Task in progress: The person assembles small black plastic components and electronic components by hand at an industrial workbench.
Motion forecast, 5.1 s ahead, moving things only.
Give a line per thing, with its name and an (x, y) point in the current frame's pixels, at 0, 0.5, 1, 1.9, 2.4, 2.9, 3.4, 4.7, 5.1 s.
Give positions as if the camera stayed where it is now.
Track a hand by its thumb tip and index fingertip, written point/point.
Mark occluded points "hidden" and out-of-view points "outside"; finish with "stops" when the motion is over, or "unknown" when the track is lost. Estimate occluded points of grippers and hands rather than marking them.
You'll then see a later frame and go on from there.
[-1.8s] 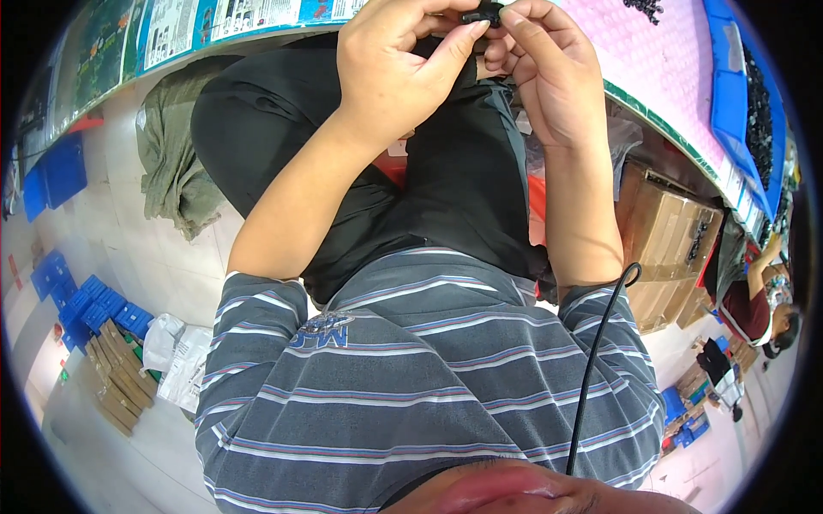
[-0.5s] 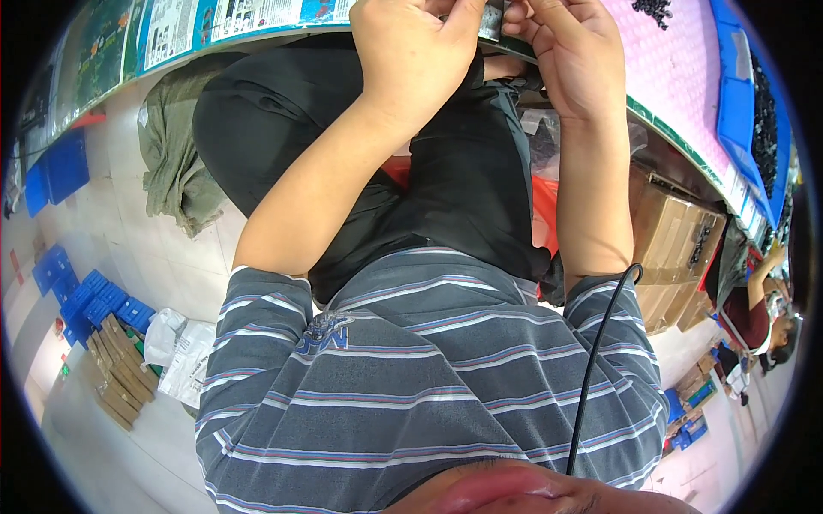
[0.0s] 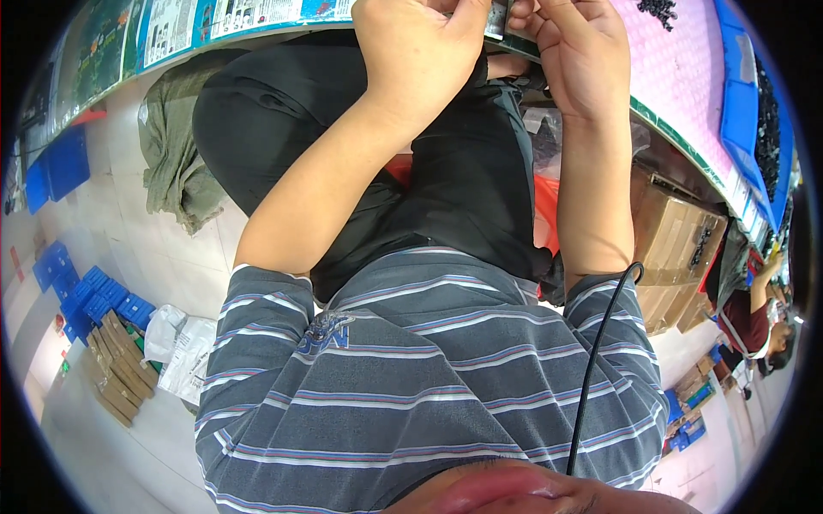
right hand: outside outside outside outside outside outside outside (654, 22)/(660, 20) (659, 31)/(663, 31)

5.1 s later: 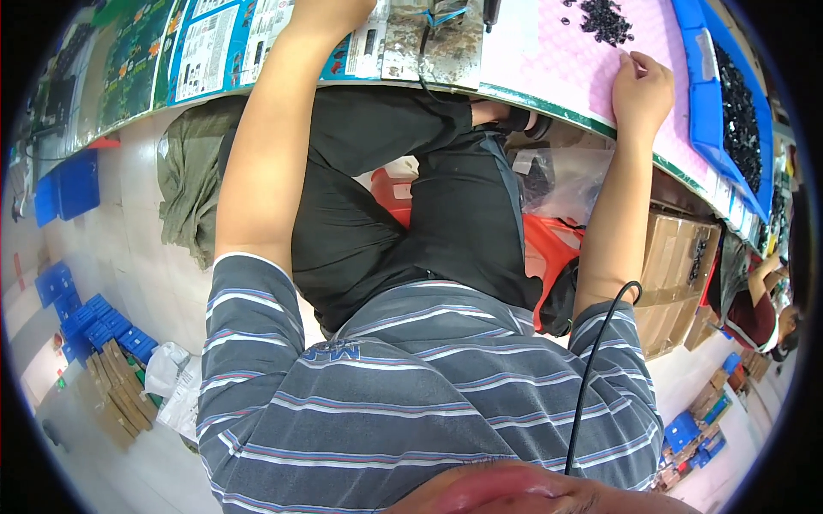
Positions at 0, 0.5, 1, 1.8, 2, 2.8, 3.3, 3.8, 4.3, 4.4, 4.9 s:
black plastic housing: hidden (340, 22) (385, 32) (452, 60) (457, 66) (450, 79) (461, 85) (470, 88) stops
left hand: outside (366, 14)/(347, 10) (378, 31)/(378, 22) (435, 65)/(439, 50) (433, 66)/(444, 54) (454, 81)/(453, 66) (460, 73)/(458, 62) (467, 84)/(464, 71) (473, 87)/(469, 71) stops
right hand: (627, 55)/(632, 55) (628, 54)/(631, 52) (635, 64)/(636, 63) (647, 75)/(644, 66) (603, 76)/(597, 67) (495, 105)/(487, 86) (479, 111)/(479, 96) (484, 107)/(490, 97) (490, 105)/(496, 100) stops

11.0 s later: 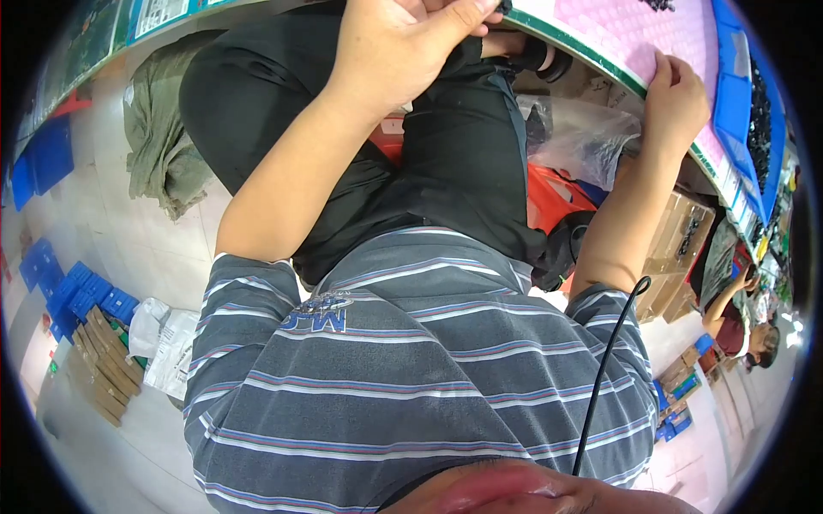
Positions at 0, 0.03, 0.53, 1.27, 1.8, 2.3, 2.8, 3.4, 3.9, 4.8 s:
black plastic housing: (502, 5) outside (499, 36) (494, 37) (485, 23) (512, 39) (517, 48) (517, 52) (521, 56) (516, 2)
tiny black plastic clip: hidden hidden hidden hidden (583, 60) (542, 58) (549, 61) (545, 67) (546, 62) hidden
left hand: (491, 4)/outside (494, 7)/outside (501, 33)/(492, 23) (492, 33)/(490, 21) (482, 27)/(477, 12) (496, 45)/(494, 22) (491, 53)/(493, 33) (495, 58)/(497, 35) (513, 76)/(510, 60) (509, 8)/outside
right hand: (666, 55)/(670, 59) (664, 59)/(668, 62) (650, 61)/(649, 60) (620, 60)/(621, 52) (576, 62)/(577, 53) (533, 62)/(543, 53) (566, 102)/(565, 80) (567, 105)/(562, 92) (571, 89)/(576, 81) (546, 3)/(534, 5)

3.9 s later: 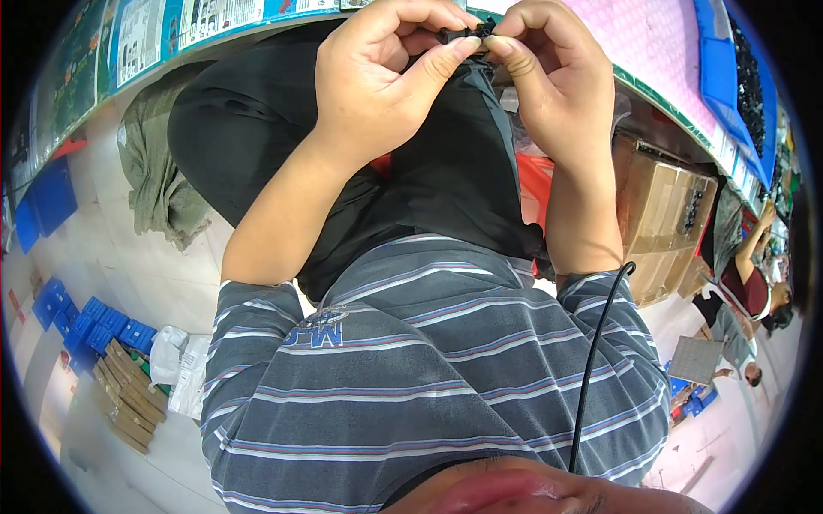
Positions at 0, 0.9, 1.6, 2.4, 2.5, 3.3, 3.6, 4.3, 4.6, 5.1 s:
black plastic housing: (468, 33) outside outside hidden hidden outside outside outside stops
left hand: (467, 58)/(458, 41) outside outside outside outside outside outside outside outside outside
right hand: (530, 60)/(535, 49) outside outside outside outside outside outside outside outside outside

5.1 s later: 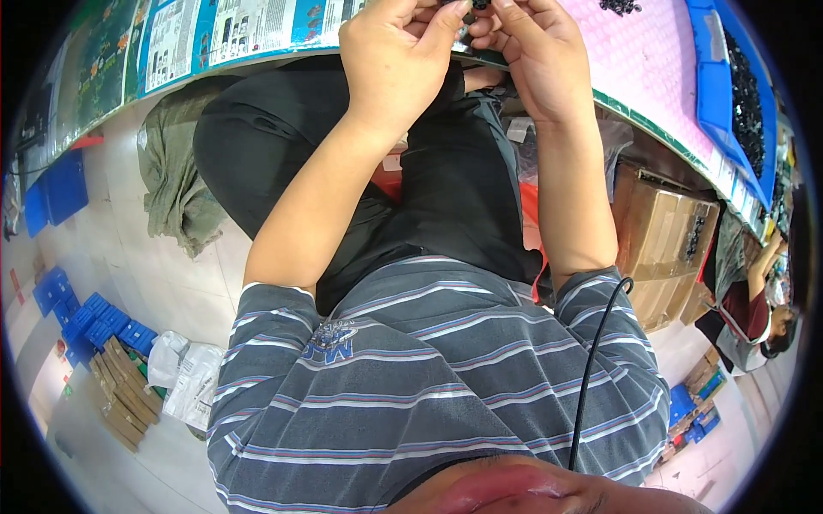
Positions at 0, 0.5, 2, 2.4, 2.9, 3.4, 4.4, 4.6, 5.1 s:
black plastic housing: (472, 4) (506, 46) hidden hidden hidden hidden hidden hidden hidden
black plastic housing: hidden hidden hidden outside outside outside (370, 15) (397, 31) (432, 49)
tiny black plastic clip: hidden hidden hidden hidden hidden hidden hidden (542, 58) (453, 63)
left hand: (461, 4)/outside (477, 43)/(472, 28) outside outside outside outside (365, 19)/outside (366, 30)/outside (413, 52)/(402, 23)
right hand: outside (531, 44)/(520, 42) (615, 13)/(614, 18) (610, 14)/(611, 17) (612, 17)/(614, 24) (623, 20)/(625, 23) (605, 50)/(605, 47) (538, 66)/(542, 53) (449, 73)/(460, 62)

